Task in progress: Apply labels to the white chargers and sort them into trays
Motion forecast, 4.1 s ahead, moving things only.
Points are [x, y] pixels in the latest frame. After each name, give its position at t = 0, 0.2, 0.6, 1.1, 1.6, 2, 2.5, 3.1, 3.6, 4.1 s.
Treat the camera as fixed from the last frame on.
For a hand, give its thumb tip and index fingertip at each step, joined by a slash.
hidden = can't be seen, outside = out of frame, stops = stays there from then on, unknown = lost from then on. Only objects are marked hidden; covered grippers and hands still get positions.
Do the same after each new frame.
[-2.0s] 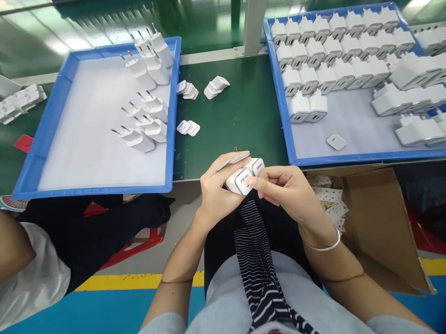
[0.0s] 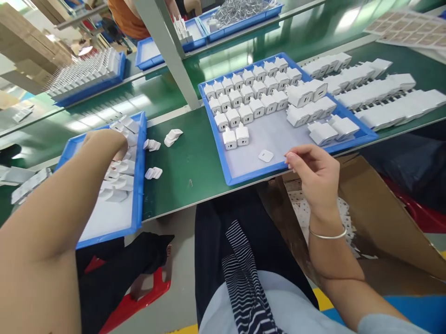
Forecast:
white charger: [242, 135] [242, 135] [241, 138] [212, 175] [171, 198] [178, 204] [184, 204] [186, 218] [194, 224] [192, 221]
white charger: [229, 139] [229, 139] [229, 139] [229, 139] [229, 143] [228, 143] [190, 192] [204, 212] [211, 221] [209, 215]
stack of white labels: hidden hidden [129, 160] [188, 177] [171, 174] [172, 180] [176, 182] [187, 197] [191, 198] [189, 195]
right hand: [286, 155]/[285, 157] [261, 151]/[257, 134] [240, 150]/[235, 132] [218, 178]/[215, 159] [224, 146]/[236, 139] [226, 153]/[230, 147] [199, 198]/[182, 181] [188, 192]/[180, 198] [192, 195]/[190, 200] [189, 194]/[184, 187]

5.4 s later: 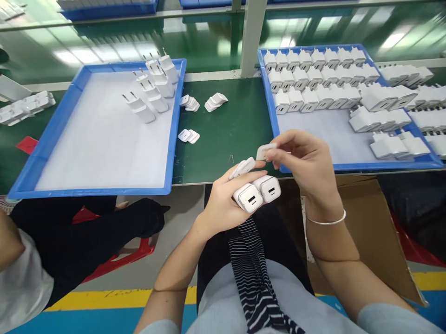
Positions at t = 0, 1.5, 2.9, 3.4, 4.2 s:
white charger: [248, 198] [238, 193] [230, 189] [225, 198] [229, 205]
white charger: [268, 189] [254, 180] [251, 182] [247, 193] [250, 200]
stack of white labels: [242, 168] [230, 167] [226, 164] [224, 172] [227, 176]
white printed label: [266, 152] [258, 182] [251, 182] [248, 193] [250, 200]
left hand: [268, 200]/[270, 177] [252, 188]/[257, 169] [260, 199]/[257, 172] [250, 209]/[249, 187] [251, 215]/[253, 193]
right hand: [264, 152]/[272, 154] [257, 188]/[264, 170] [260, 171]/[252, 169] [234, 172]/[238, 169] [234, 174]/[236, 179]

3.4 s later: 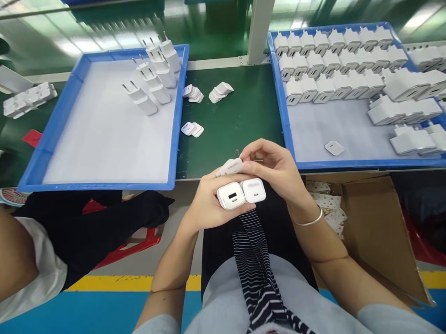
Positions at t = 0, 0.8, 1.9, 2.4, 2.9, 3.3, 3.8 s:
white charger: [231, 195] [234, 202] [238, 192] [240, 194] [243, 197] [245, 198] [244, 194]
white charger: [254, 190] [256, 197] [255, 180] [257, 182] stops
stack of white labels: [230, 167] [232, 172] [231, 166] [233, 168] [237, 171] [240, 172] [240, 167]
white printed label: [254, 190] [257, 197] hidden hidden [260, 181] stops
white printed label: hidden [244, 170] [243, 191] [245, 194] [248, 197] [249, 198] [248, 193]
left hand: [257, 207]/[256, 183] [258, 213]/[260, 189] [253, 190]/[258, 177] [255, 191]/[259, 178] [251, 193]/[256, 182] [251, 194]/[259, 185] [255, 191]/[259, 184]
right hand: [240, 168]/[245, 164] [240, 170]/[242, 175] [248, 192]/[247, 183] [247, 200]/[250, 186] [249, 201]/[251, 185] [248, 203]/[254, 186] [249, 199]/[253, 183]

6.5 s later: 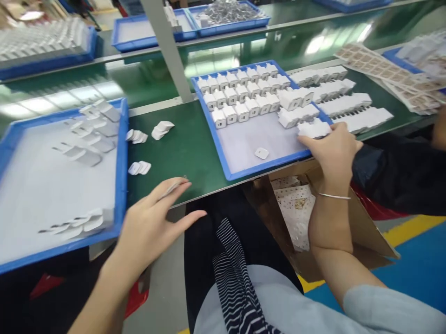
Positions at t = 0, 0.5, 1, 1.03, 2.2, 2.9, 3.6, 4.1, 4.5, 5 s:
white charger: [309, 131] [200, 195] [175, 194] [174, 194] [175, 215] [199, 239] [200, 231] [185, 220] stops
white charger: [322, 128] [201, 182] [191, 189] [191, 188] [192, 207] [217, 236] [217, 224] [198, 206] stops
stack of white labels: [172, 188] [181, 187] [160, 184] [160, 183] [160, 194] [188, 209] [190, 204] [167, 203] [163, 206] [164, 207]
left hand: [199, 210]/[192, 185] [204, 203]/[198, 178] [196, 202]/[187, 181] [195, 202]/[186, 181] [198, 223]/[189, 198] [211, 246]/[213, 226] [211, 235]/[211, 216] [202, 217]/[191, 201] [199, 216]/[188, 201] [199, 214]/[188, 200]
right hand: [301, 137]/[325, 129] [199, 203]/[205, 189] [186, 209]/[184, 186] [185, 210]/[183, 186] [203, 216]/[186, 206] [189, 210]/[194, 216] [194, 204]/[204, 206] [206, 200]/[215, 208] [200, 201]/[213, 211] [198, 202]/[215, 213]

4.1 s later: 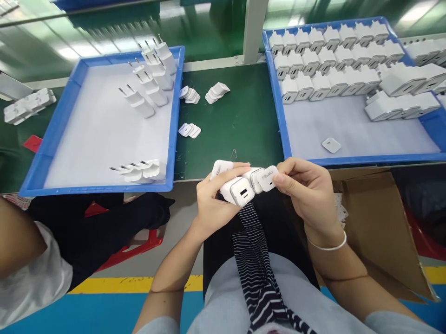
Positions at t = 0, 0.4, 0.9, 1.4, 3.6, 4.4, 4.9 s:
white charger: [256, 180] [258, 179] [256, 178] [257, 178] hidden [258, 191] [258, 191]
stack of white labels: [222, 168] [220, 169] [220, 171] [221, 170] hidden [235, 165] [235, 164]
white printed label: [269, 178] [263, 179] [260, 180] [261, 179] hidden [259, 192] [260, 191]
right hand: [271, 176]/[280, 187] [265, 175]/[275, 189] [262, 175]/[277, 192] [260, 175]/[279, 189] [233, 171]/[241, 169] [239, 167]/[245, 169] [241, 165]/[246, 168]

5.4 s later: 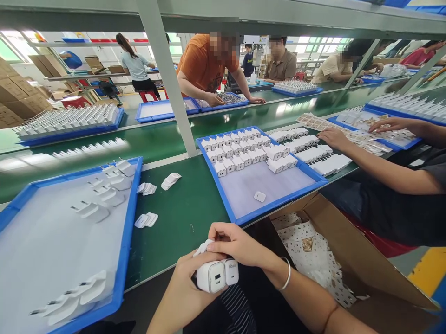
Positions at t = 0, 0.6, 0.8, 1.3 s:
right hand: [202, 250]/[215, 248] [206, 249]/[220, 247] [207, 248]/[221, 246] [210, 245]/[223, 244]

